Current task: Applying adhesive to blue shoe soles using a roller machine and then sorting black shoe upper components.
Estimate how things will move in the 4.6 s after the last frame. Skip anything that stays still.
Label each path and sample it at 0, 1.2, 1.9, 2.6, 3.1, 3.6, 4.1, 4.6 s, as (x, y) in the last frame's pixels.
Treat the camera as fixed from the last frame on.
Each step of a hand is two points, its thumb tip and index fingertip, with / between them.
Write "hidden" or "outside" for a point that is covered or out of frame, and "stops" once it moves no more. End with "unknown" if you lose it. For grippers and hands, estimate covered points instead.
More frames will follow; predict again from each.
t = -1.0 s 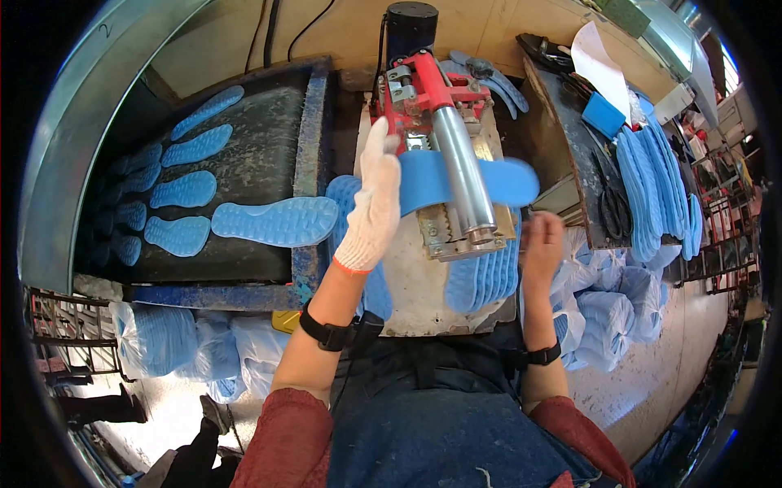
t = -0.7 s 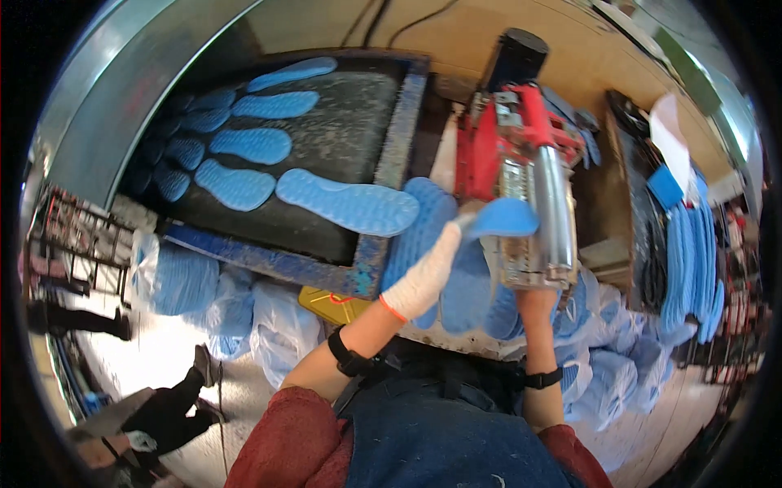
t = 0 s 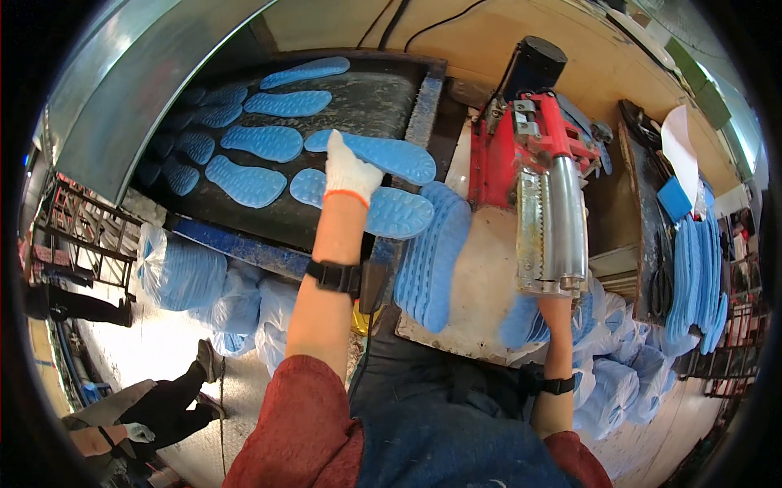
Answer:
blue shoe sole: (519, 320) (482, 273) (395, 113) (402, 121) stops
blue shoe sole: hidden hidden (522, 328) (558, 221) (464, 260) (393, 80) (405, 89) (405, 89)
left hand: (340, 128)/(359, 126) (467, 237)/(489, 248) (360, 88)/(384, 81) (532, 157)/(526, 136) (440, 223)/(472, 227) (390, 49)/(389, 62) (455, 285)/(448, 244) (419, 309)/(405, 309)
right hand: (539, 284)/(545, 265) (477, 284)/(480, 264) (542, 287)/(556, 267) (601, 269)/(613, 255) (533, 287)/(542, 267) (531, 297)/(536, 279) (545, 285)/(560, 268) (545, 297)/(580, 289)

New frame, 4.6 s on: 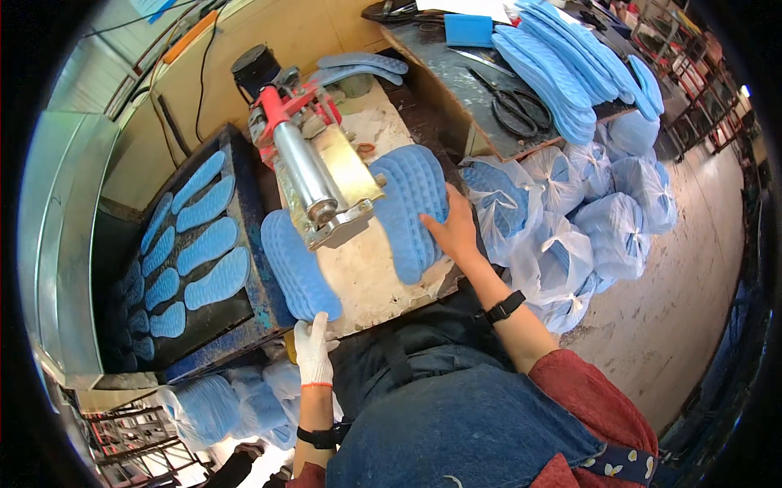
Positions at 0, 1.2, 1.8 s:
left hand: (323, 313)/(320, 320) (339, 302)/(324, 291) (303, 293)/(289, 267)
right hand: (423, 217)/(450, 182) (407, 220)/(422, 189) (440, 226)/(436, 208)

